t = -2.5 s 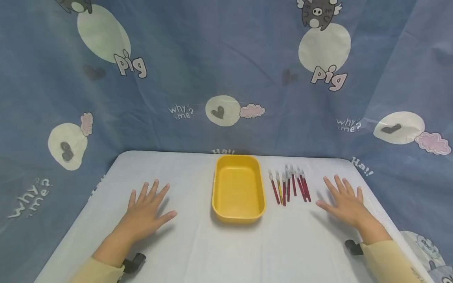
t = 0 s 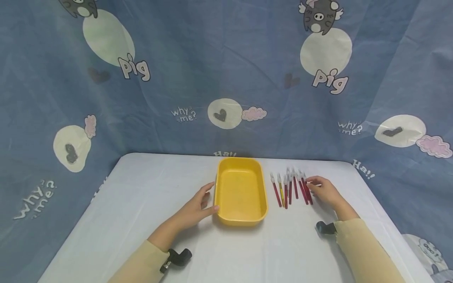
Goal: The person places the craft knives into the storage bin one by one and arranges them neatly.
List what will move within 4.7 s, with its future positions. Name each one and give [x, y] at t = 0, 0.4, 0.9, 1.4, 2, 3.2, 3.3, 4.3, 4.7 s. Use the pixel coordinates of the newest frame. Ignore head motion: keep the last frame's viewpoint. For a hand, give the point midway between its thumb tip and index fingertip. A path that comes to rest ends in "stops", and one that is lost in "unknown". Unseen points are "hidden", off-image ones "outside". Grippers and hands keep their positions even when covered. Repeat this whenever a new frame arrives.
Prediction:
red craft knife with clear cap: [308, 189] [308, 189] [308, 189] [309, 189] [309, 189] [314, 187] [314, 187] [291, 182] [274, 181]
right hand: [299, 182] [298, 183] [299, 184] [299, 186] [300, 186] [306, 182] [305, 181] [281, 176] [266, 174]

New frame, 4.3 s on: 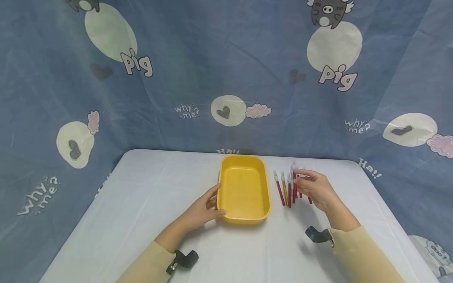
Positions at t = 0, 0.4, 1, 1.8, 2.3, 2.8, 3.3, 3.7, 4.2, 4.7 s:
red craft knife with clear cap: [295, 182] [278, 180] [258, 179] [238, 184] [232, 189] [231, 193] [231, 193] [227, 195] stops
right hand: [285, 175] [269, 173] [250, 173] [230, 179] [224, 184] [222, 187] [223, 186] [225, 186] [234, 175] [263, 172]

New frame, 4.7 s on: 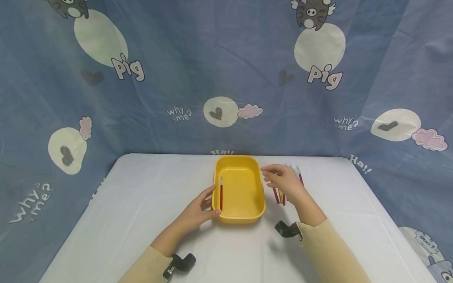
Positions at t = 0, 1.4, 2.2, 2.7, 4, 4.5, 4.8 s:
right hand: [256, 171] [295, 174] [293, 178] [293, 179] [299, 178] [300, 178] [295, 176]

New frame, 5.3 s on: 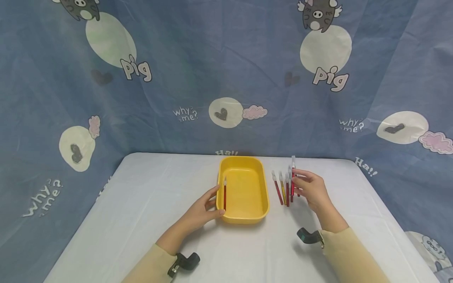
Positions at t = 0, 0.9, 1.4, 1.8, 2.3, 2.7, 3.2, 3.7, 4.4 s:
red craft knife with clear cap: [292, 180] [260, 178] [244, 179] [236, 184] [234, 189] [232, 192] [231, 193] [228, 196] [228, 196]
right hand: [286, 174] [251, 175] [236, 177] [229, 182] [225, 187] [224, 189] [224, 189] [226, 190] [237, 177]

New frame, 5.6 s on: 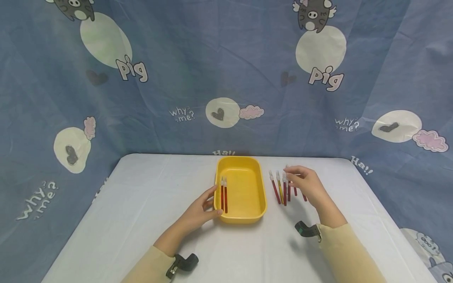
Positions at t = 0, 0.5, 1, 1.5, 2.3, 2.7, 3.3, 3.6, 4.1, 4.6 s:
red craft knife with clear cap: [301, 187] [301, 187] [301, 187] [301, 187] [301, 187] [301, 187] [303, 185] [303, 184] [297, 185] [282, 185]
right hand: [279, 171] [289, 177] [291, 180] [291, 183] [291, 185] [292, 184] [294, 182] [295, 181] [288, 182] [273, 181]

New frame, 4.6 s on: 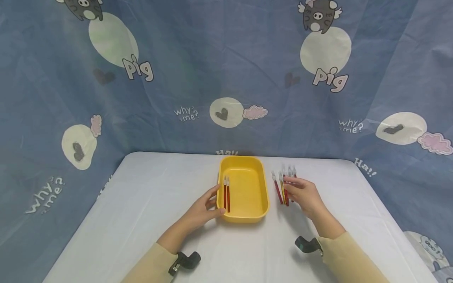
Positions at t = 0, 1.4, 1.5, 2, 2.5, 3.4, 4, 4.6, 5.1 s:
red craft knife with clear cap: [285, 186] [242, 185] [240, 186] [236, 191] [235, 194] [231, 196] stops
right hand: [276, 182] [234, 182] [232, 183] [228, 187] [227, 190] [226, 191] [231, 181] [251, 175] [269, 175]

